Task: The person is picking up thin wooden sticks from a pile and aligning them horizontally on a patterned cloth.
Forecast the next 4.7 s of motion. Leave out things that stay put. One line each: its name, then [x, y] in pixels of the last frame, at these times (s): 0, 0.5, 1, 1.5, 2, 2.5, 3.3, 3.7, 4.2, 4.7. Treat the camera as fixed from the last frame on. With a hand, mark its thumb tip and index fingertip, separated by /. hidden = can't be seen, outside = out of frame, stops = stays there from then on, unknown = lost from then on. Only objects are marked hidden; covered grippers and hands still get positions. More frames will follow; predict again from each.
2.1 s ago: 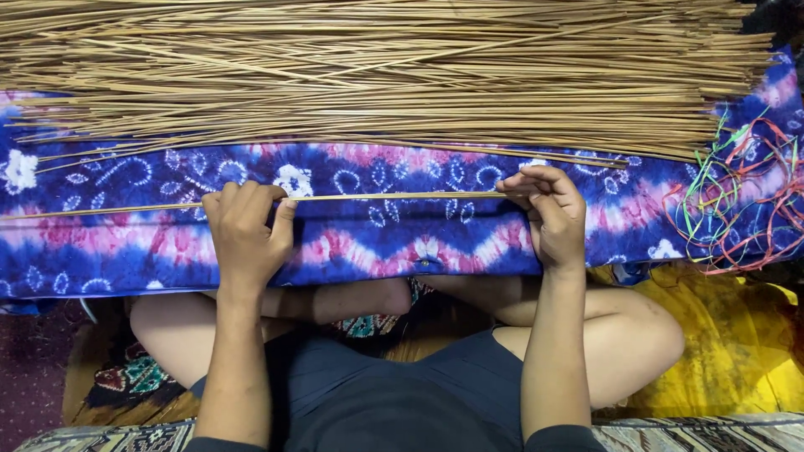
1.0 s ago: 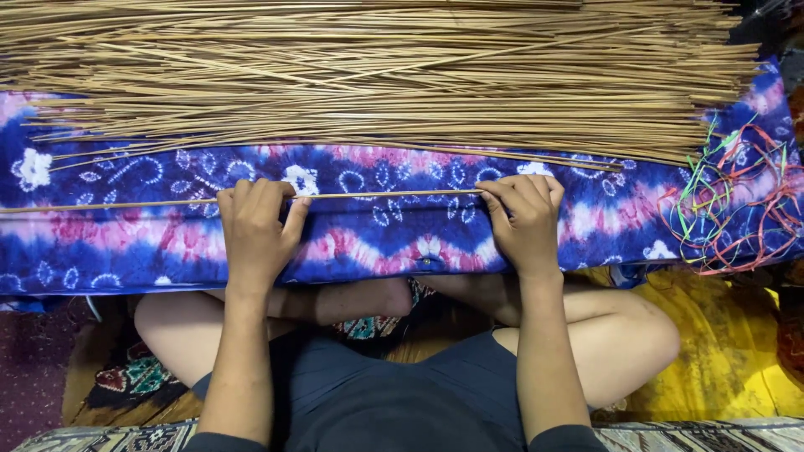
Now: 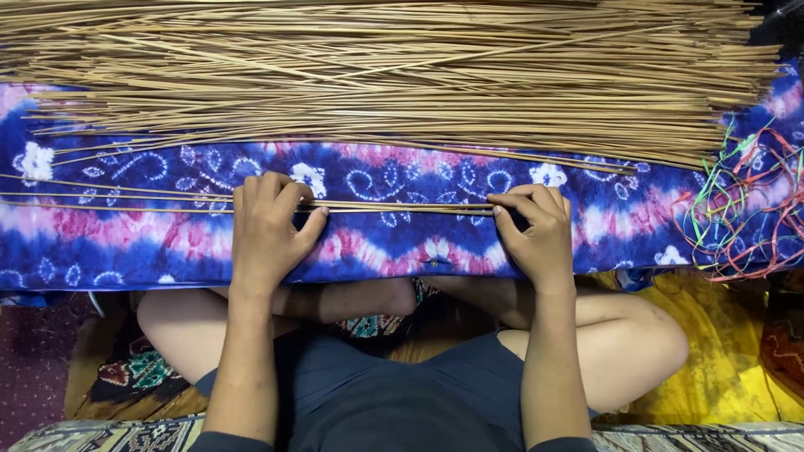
single thin wooden stick: hidden hidden hidden [340, 145] [339, 158] [343, 157] [356, 214] [288, 216] [292, 212] [341, 211]
left hand: [326, 209]/[308, 202] [322, 199]/[303, 197] [340, 197]/[310, 177] [368, 161]/[366, 152] [368, 164]/[358, 158] [363, 154]/[360, 156] [357, 208]/[348, 214] [366, 209]/[354, 215] [366, 209]/[354, 210] [381, 209]/[365, 211]
right hand: [495, 208]/[488, 201] [502, 203]/[498, 189] [492, 194]/[504, 162] [496, 195]/[504, 169] [500, 194]/[506, 169] [516, 191]/[534, 154] [422, 217]/[427, 207] [402, 210]/[412, 207] [427, 204]/[432, 202] [401, 210]/[403, 207]

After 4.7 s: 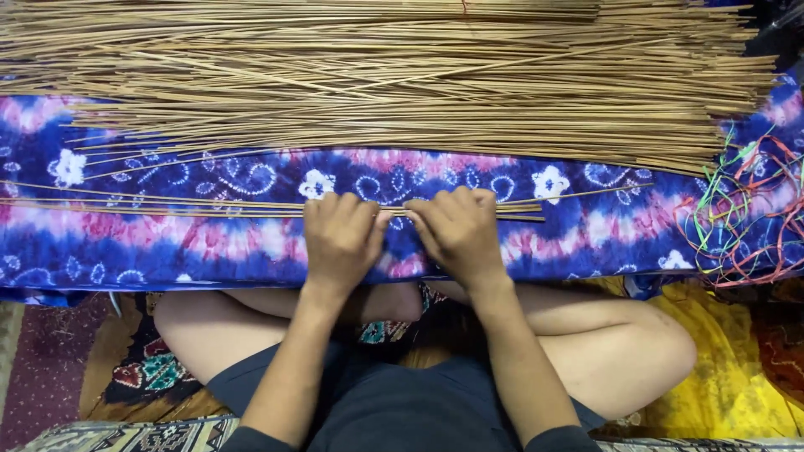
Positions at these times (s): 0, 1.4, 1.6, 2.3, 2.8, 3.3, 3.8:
single thin wooden stick: [352, 211] [363, 217] [324, 188] [317, 167] [313, 177] [334, 207] [332, 196]
left hand: [390, 209]/[375, 212] [398, 210]/[385, 219] [330, 184]/[324, 193] [242, 175]/[215, 190] [240, 186]/[217, 199] [328, 214]/[318, 212] [285, 204]/[278, 206]
right hand: [409, 210]/[411, 207] [404, 208]/[408, 207] [485, 188]/[480, 187] [493, 188]/[494, 184] [502, 191]/[500, 188] [458, 213]/[456, 205] [504, 201]/[507, 205]

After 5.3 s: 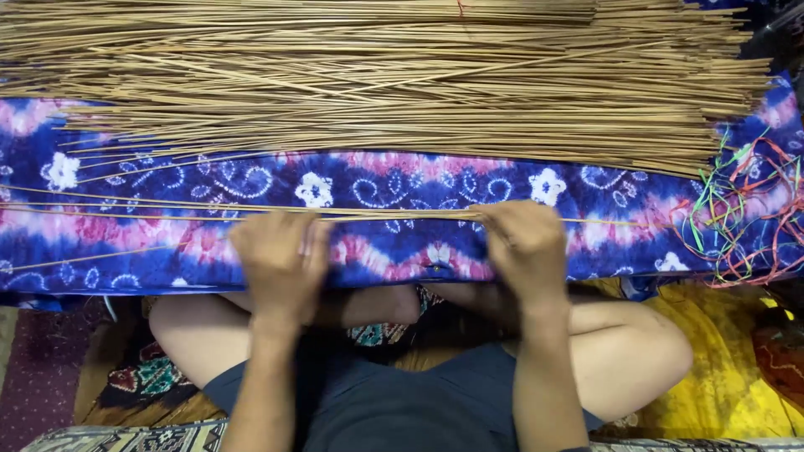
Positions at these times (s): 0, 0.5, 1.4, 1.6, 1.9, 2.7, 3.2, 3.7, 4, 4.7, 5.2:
single thin wooden stick: [333, 220] [326, 206] [315, 232] [316, 209] [316, 232] [338, 248] [313, 248] [304, 253] [288, 217] [309, 234] [304, 215]
left hand: [325, 220]/[319, 216] [243, 211]/[236, 220] [326, 227]/[311, 236] [271, 216]/[259, 220] [357, 230]/[338, 241] [360, 245]/[348, 254] [353, 245]/[343, 246] [371, 248]/[352, 256] [276, 215]/[261, 223] [324, 231]/[314, 241] [320, 205]/[306, 209]
right hand: [484, 213]/[475, 215] [489, 214]/[481, 206] [451, 223]/[460, 226] [504, 208]/[503, 210] [465, 221]/[462, 225] [415, 241]/[417, 238] [413, 235]/[412, 234] [409, 244]/[407, 242] [441, 216]/[440, 216] [439, 228]/[435, 230] [473, 206]/[472, 207]

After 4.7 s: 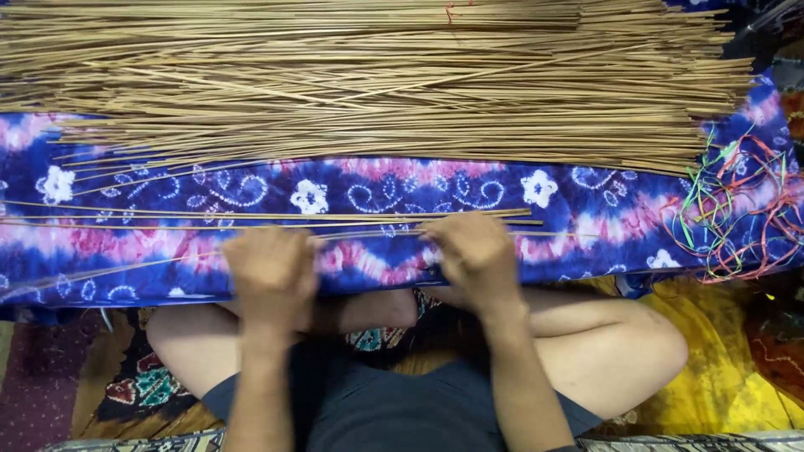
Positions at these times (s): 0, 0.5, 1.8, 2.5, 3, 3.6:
single thin wooden stick: [301, 239] [295, 219] [295, 222] [297, 215] [305, 215] [301, 223]
left hand: [316, 235]/[306, 246] [311, 209]/[297, 214] [310, 219]/[292, 219] [308, 215]/[288, 217] [309, 217]/[290, 217] [320, 224]/[294, 221]
right hand: [430, 230]/[426, 232] [463, 208]/[462, 208] [494, 221]/[492, 213] [535, 220]/[530, 202] [534, 212]/[532, 189] [501, 229]/[494, 211]

